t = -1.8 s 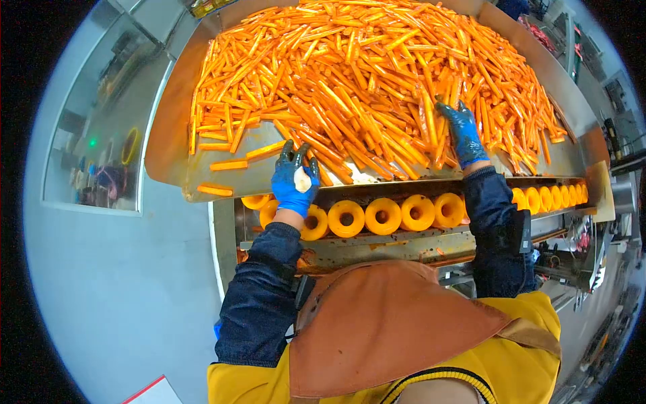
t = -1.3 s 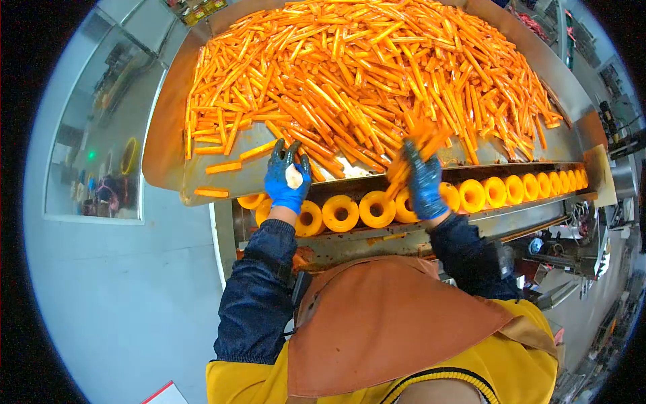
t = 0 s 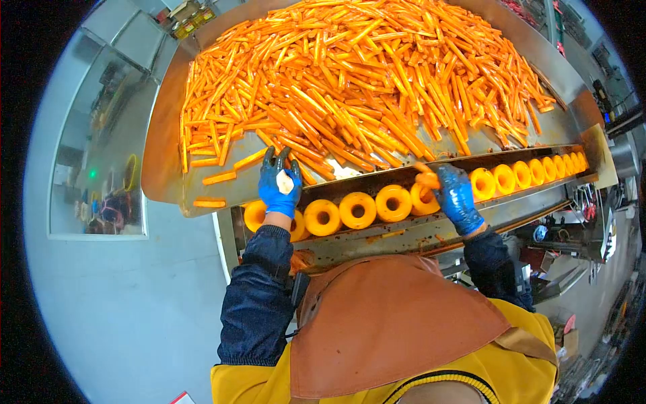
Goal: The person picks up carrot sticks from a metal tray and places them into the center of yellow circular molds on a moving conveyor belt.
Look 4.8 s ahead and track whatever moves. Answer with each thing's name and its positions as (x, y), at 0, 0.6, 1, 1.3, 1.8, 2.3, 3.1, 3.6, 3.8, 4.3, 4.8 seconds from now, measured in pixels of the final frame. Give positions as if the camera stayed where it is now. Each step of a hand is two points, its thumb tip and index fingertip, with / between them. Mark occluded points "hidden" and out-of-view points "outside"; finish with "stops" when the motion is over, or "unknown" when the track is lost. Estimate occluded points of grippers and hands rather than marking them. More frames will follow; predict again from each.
bunch of carrot sticks: (428, 179) (428, 181) (430, 183) (409, 183) (368, 187) hidden hidden hidden hidden hidden hidden
bunch of carrot sticks: hidden hidden hidden hidden (412, 144) (410, 140) (414, 226) (390, 197) (353, 205) hidden hidden
bunch of carrot sticks: hidden hidden hidden hidden hidden hidden hidden hidden (357, 152) (343, 142) (370, 203)
left hand: (293, 162)/(287, 148) (293, 163)/(288, 150) (293, 163)/(287, 151) (293, 163)/(287, 150) (293, 163)/(287, 150) (293, 162)/(287, 150) (293, 162)/(287, 150) (292, 162)/(287, 150) (291, 163)/(287, 149) (273, 161)/(273, 153) (268, 163)/(267, 157)
right hand: (435, 187)/(433, 167) (412, 193)/(411, 182) (405, 191)/(404, 187) (387, 196)/(382, 184) (352, 196)/(354, 191) (399, 149)/(401, 127) (409, 225)/(403, 225) (372, 193)/(371, 183) (340, 212)/(340, 203) (351, 151)/(355, 141) (368, 198)/(365, 188)

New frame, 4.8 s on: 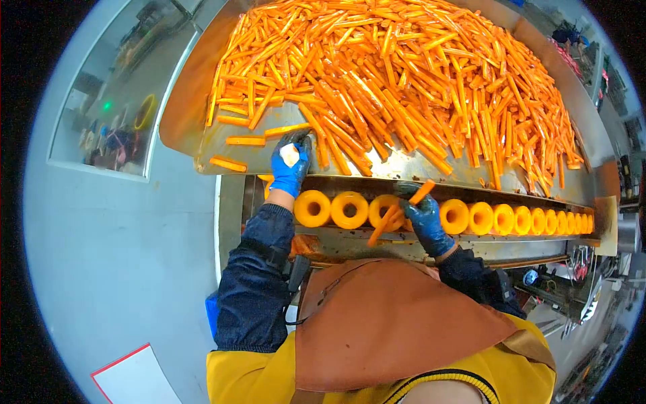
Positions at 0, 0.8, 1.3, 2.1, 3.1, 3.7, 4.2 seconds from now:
bunch of carrot sticks: (402, 210) (406, 225) hidden hidden hidden hidden hidden
bunch of carrot sticks: hidden hidden hidden (462, 97) (449, 201) (450, 203) (472, 205)
right hand: (399, 204)/(398, 193) (410, 236)/(404, 225) (402, 187)/(403, 177) (455, 95)/(454, 90) (441, 209)/(441, 198) (424, 215)/(424, 204) (448, 210)/(449, 195)

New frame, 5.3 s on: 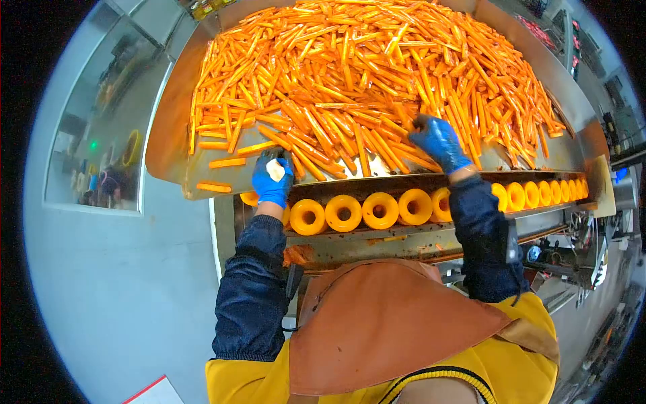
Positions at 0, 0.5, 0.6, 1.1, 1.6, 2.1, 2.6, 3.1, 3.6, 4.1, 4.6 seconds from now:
bunch of carrot sticks: (426, 123) (433, 139) (427, 158) (392, 197) hidden hidden hidden hidden hidden hidden hidden
bunch of carrot sticks: hidden hidden hidden hidden (394, 148) (399, 150) (405, 147) (375, 195) hidden hidden hidden
bunch of carrot sticks: hidden hidden hidden hidden hidden hidden hidden hidden (372, 131) (375, 137) (390, 192)
right hand: (409, 134)/(416, 125) (417, 138)/(421, 136) (415, 154)/(414, 148) (375, 205)/(375, 191) (350, 214)/(350, 194) (394, 145)/(398, 141) (393, 144)/(396, 139) (360, 195)/(363, 183) (363, 139)/(372, 135) (370, 142)/(373, 136) (386, 197)/(386, 189)

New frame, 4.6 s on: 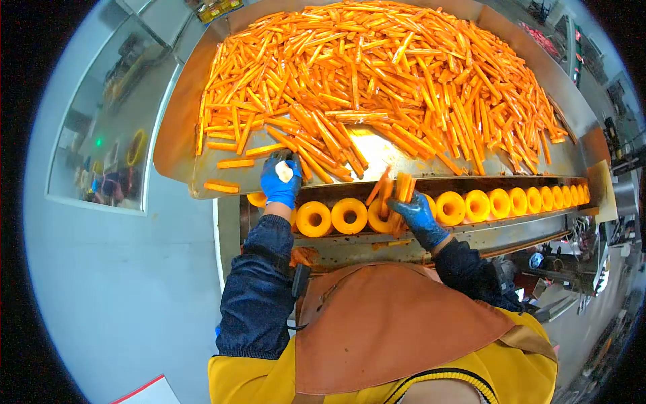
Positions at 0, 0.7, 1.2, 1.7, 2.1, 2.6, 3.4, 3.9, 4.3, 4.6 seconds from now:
bunch of carrot sticks: (396, 195) (404, 200) (422, 191) (406, 204) (375, 212) hidden hidden hidden hidden hidden
bunch of carrot sticks: hidden hidden hidden hidden (408, 141) (398, 143) (382, 202) (368, 208) (359, 211) (377, 213)
right hand: (391, 200)/(392, 192) (393, 205)/(392, 201) (406, 203)/(406, 195) (398, 204)/(396, 197) (369, 214)/(370, 202) (397, 155)/(405, 147) (365, 207)/(367, 197) (353, 215)/(354, 198) (348, 221)/(350, 210) (373, 222)/(372, 207)

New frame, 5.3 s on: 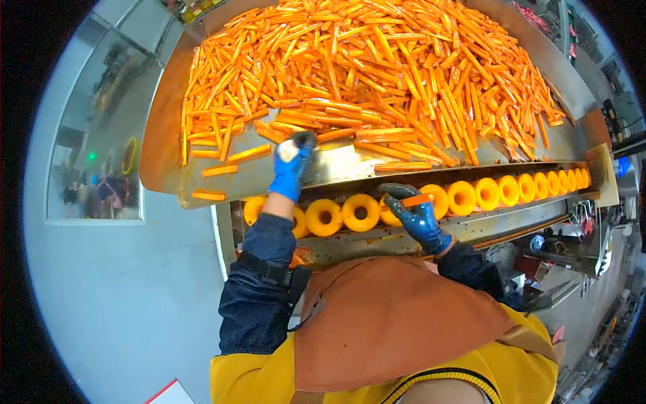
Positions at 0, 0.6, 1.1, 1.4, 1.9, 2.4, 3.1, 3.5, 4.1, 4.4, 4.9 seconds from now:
bunch of carrot sticks: (404, 156) (403, 145) (428, 160) (402, 191) (443, 213) (455, 228) (441, 206) (443, 202) hidden hidden hidden
left hand: (311, 138)/(310, 136) (280, 162)/(277, 161) stops
right hand: (385, 203)/(382, 193) (388, 146)/(390, 140) (415, 167)/(415, 153) (395, 194)/(394, 185) (436, 209)/(428, 204) (446, 212)/(438, 205) (440, 198)/(440, 187) (455, 195)/(457, 172) (399, 188)/(399, 178) (431, 142)/(432, 133) (400, 173)/(405, 165)

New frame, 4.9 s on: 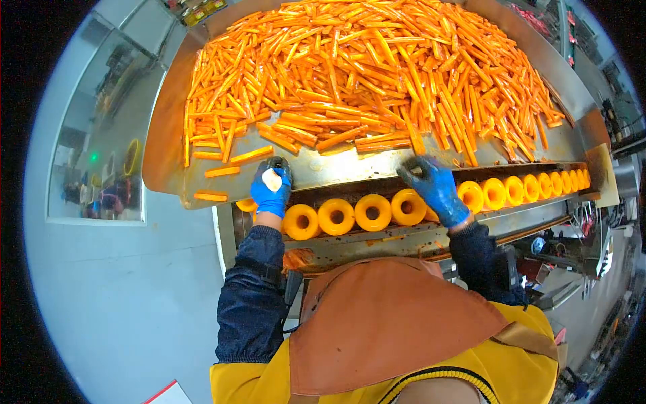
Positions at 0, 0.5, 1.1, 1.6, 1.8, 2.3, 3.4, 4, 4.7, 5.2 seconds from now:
bunch of carrot sticks: (383, 142) (397, 138) (388, 198) hidden hidden hidden hidden hidden hidden hidden
bunch of carrot sticks: hidden hidden hidden hidden hidden (455, 129) (492, 182) (448, 194) hidden hidden
bunch of carrot sticks: hidden hidden hidden hidden hidden hidden hidden (439, 146) (425, 136) (473, 192)
left hand: (284, 163)/(281, 164) (283, 163)/(280, 164) (284, 163)/(281, 163) (284, 163)/(281, 163) (286, 163)/(281, 161) (360, 127)/(332, 105) (323, 149)/(320, 146) stops
right hand: (400, 174)/(405, 166) (387, 148)/(393, 138) (385, 206)/(386, 196) (413, 200)/(416, 186) (423, 201)/(427, 190) (446, 128)/(462, 115) (476, 192)/(473, 187) (436, 204)/(439, 192) (430, 148)/(433, 137) (451, 192)/(454, 186)

